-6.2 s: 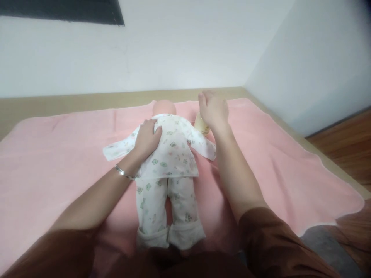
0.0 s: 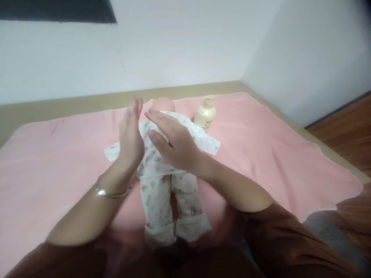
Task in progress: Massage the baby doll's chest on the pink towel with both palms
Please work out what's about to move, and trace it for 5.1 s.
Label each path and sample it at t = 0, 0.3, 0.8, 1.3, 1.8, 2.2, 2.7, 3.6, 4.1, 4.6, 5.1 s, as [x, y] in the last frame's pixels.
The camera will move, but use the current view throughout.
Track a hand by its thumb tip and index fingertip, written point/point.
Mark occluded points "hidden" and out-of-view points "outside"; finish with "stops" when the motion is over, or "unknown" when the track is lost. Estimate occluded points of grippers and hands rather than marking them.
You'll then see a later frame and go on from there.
left hand: [128, 108]/[137, 97] [152, 126]/[155, 120] [157, 129]/[156, 120] [157, 130]/[157, 120] [156, 131]/[156, 120] [154, 130]/[158, 122] [154, 130]/[157, 121] [160, 128]/[158, 120] [161, 130]/[160, 121] [160, 129]/[160, 119] [164, 131]/[167, 128]
right hand: [149, 132]/[138, 114] [158, 137]/[152, 129] [162, 138]/[158, 126] [163, 133]/[163, 121] [164, 127]/[161, 118] [160, 133]/[152, 124] [158, 137]/[152, 127] [166, 127]/[169, 117] [166, 132]/[168, 121] [167, 123]/[169, 114] [168, 123]/[171, 117]

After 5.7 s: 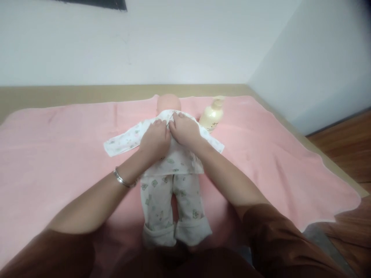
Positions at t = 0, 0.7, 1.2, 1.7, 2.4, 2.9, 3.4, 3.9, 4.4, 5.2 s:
left hand: [168, 129]/[170, 129] [163, 119]/[162, 118] [167, 127]/[169, 125] [160, 123]/[161, 127] [160, 121]/[161, 129] [168, 125]/[166, 133] [164, 123]/[166, 118] [161, 124]/[164, 117] stops
right hand: [173, 121]/[174, 117] [170, 125]/[173, 122] [171, 123]/[176, 117] [167, 126]/[176, 120] [172, 133]/[170, 138] [173, 121]/[176, 122] [170, 125]/[168, 122] [169, 126]/[163, 116] [167, 130]/[160, 124] [169, 126]/[157, 114]

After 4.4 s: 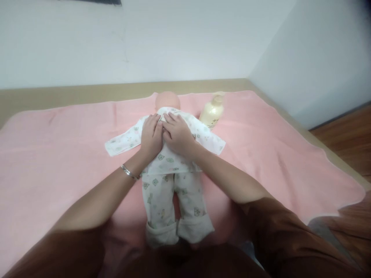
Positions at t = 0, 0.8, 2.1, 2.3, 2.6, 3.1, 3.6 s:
left hand: [159, 121]/[164, 117] [159, 121]/[166, 117] [162, 126]/[163, 115] [162, 126]/[164, 116] [171, 123]/[176, 110] [185, 82]/[196, 89] [180, 87]/[199, 94]
right hand: [167, 128]/[160, 122] [168, 124]/[156, 113] [202, 87]/[204, 74] [198, 90]/[200, 88] [206, 80]/[199, 89] [208, 83]/[201, 92] [209, 86]/[202, 96]

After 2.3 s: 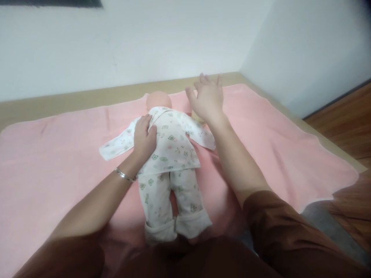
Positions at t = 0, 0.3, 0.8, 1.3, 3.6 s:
left hand: [154, 127]/[156, 117] [162, 123]/[165, 110] [174, 81]/[186, 87] [168, 87]/[188, 92] unknown
right hand: [187, 88]/[189, 86] [193, 78]/[188, 87] [197, 80]/[191, 90] [198, 83]/[192, 94] [81, 215]/[14, 155]

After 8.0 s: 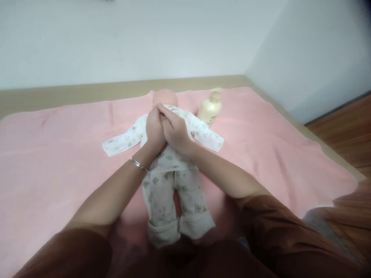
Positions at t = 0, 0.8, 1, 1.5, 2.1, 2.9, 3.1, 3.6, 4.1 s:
left hand: [165, 110]/[167, 118] [153, 121]/[153, 111] [155, 120]/[156, 112] [156, 123]/[157, 114] [152, 122]/[157, 114] [164, 125]/[162, 114] [168, 129]/[167, 115] [165, 125]/[163, 115] [160, 117]/[160, 112]
right hand: [166, 116]/[154, 105] [158, 133]/[152, 122] [162, 123]/[157, 113] [163, 124]/[163, 114] [161, 137]/[154, 123] [168, 118]/[167, 108] [169, 119]/[170, 108] [170, 119]/[167, 108] [166, 127]/[167, 115]

